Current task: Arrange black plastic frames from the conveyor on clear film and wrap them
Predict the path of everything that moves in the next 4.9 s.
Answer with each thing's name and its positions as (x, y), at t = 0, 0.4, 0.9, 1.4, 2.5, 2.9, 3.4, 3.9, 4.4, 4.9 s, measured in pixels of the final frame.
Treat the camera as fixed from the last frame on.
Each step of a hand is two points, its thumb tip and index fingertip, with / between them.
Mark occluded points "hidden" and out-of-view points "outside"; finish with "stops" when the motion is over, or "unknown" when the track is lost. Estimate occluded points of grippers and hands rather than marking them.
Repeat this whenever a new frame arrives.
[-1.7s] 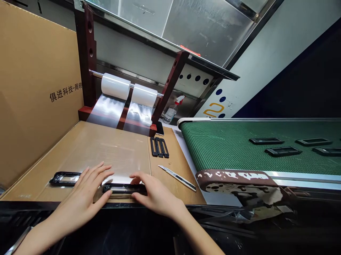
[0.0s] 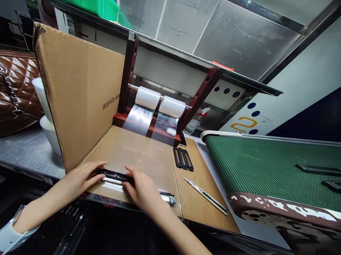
black plastic frame: (113, 176) (113, 187) (107, 189) (110, 190) (107, 188) (107, 187) (107, 188) (108, 187) (107, 187) (110, 188)
left hand: (105, 176)/(107, 163) (98, 186)/(100, 170) (87, 184)/(99, 173) (85, 184)/(93, 171) (81, 191)/(92, 175) (85, 191)/(89, 175) (91, 203)/(96, 187) (102, 205)/(101, 187) (99, 204)/(102, 190) (81, 215)/(89, 198)
right hand: (126, 183)/(124, 166) (126, 195)/(121, 173) (123, 199)/(115, 180) (120, 198)/(116, 185) (116, 196)/(113, 182) (115, 196)/(112, 182) (115, 196)/(112, 182) (115, 206)/(111, 184) (119, 196)/(111, 182) (119, 196)/(112, 184)

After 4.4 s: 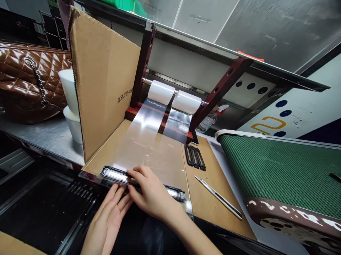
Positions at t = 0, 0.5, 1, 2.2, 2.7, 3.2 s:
left hand: (114, 191)/(116, 179) (98, 197)/(105, 184) (97, 197)/(103, 184) (99, 203)/(105, 191) unknown
right hand: (132, 186)/(125, 172) (131, 186)/(125, 173) (121, 194)/(124, 174) (123, 194)/(125, 173) (171, 209)/(169, 182) (172, 198)/(170, 176)

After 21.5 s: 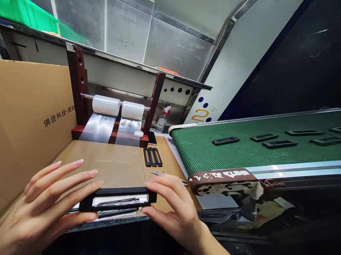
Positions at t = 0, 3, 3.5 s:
black plastic frame: (118, 199) (132, 179) (124, 191)
right hand: (145, 206)/(147, 185) (142, 188)/(141, 175) (132, 197)/(132, 182)

